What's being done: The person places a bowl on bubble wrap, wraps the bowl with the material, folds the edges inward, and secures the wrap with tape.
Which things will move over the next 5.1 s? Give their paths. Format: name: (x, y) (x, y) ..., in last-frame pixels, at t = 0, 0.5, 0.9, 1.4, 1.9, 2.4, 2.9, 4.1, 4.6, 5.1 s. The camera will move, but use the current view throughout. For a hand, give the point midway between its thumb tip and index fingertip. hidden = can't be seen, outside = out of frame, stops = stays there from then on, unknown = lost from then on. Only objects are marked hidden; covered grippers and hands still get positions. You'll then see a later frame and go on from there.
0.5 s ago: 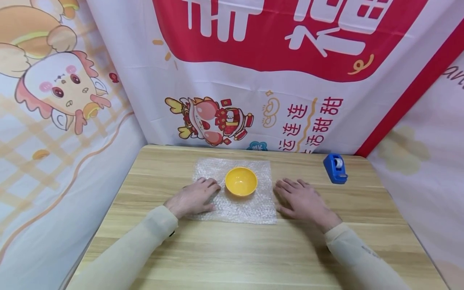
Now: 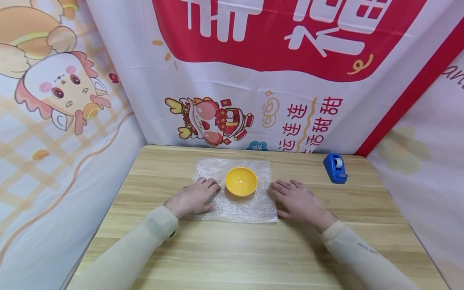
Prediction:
yellow bowl: (241, 182) (243, 184) (248, 188) stops
left hand: (216, 198) (217, 199) (221, 202) (224, 206) stops
right hand: (267, 200) (266, 202) (266, 196) (259, 190) (257, 190) (256, 192) (257, 200) stops

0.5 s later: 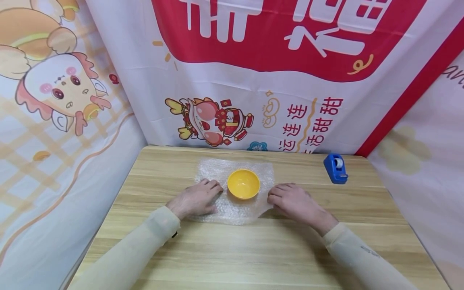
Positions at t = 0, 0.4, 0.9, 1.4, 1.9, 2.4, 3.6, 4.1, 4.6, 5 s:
yellow bowl: (244, 184) (248, 188) stops
left hand: (218, 199) (221, 203) (225, 206) stops
right hand: (266, 202) (266, 196) (259, 190) (257, 190) (256, 193) (257, 201) (256, 205) (257, 204) (256, 203) (258, 197)

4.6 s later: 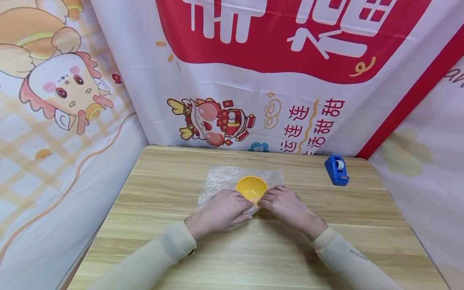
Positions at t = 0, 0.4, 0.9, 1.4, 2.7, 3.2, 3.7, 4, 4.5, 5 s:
right hand: (257, 204) (260, 198) (281, 177) (280, 176) (267, 174) (260, 183) (255, 189) (255, 192) (253, 194) (255, 202)

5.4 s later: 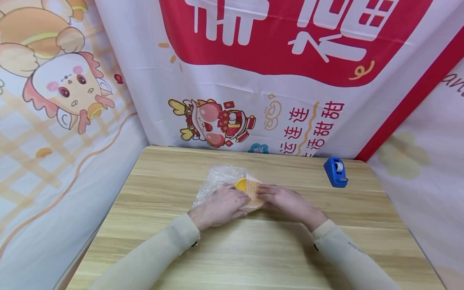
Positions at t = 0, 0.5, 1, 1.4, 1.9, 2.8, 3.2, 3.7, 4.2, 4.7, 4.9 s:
left hand: (245, 206) (236, 189) (223, 175) (217, 168) (212, 166) (217, 170) (221, 170) (222, 169) (221, 168) (226, 167) (228, 169)

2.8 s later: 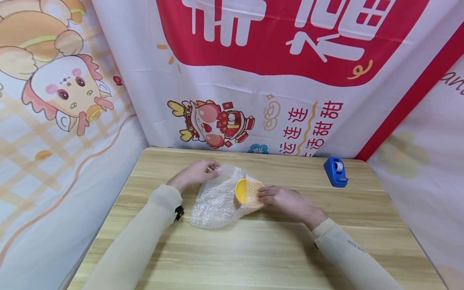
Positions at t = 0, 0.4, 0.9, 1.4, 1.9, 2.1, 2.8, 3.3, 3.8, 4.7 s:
clear bubble wrap sheet: (228, 197) (228, 197) (228, 197) (228, 197) (229, 197) (228, 198) (232, 202) (234, 204) (237, 201) (238, 201)
left hand: (217, 170) (220, 171) (221, 170) (220, 168) (225, 168) (227, 169) (242, 180) (248, 189) (251, 200) (243, 202)

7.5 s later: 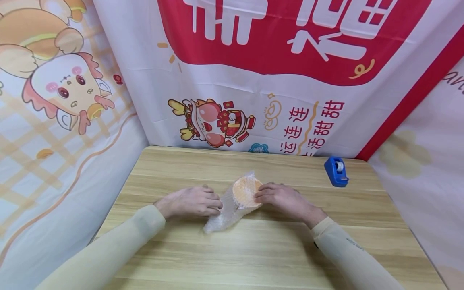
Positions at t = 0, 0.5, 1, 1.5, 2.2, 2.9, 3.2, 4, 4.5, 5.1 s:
clear bubble wrap sheet: (235, 205) (238, 205) (242, 202) (242, 201) (241, 201) (241, 200) (241, 200) stops
left hand: (212, 211) (220, 213) (223, 210) (227, 204) (232, 199) (233, 197) (234, 196) (235, 209) (234, 205) (234, 202)
right hand: (257, 200) (257, 200) (255, 200) (254, 201) (251, 204) (248, 198) (246, 198) (250, 200) stops

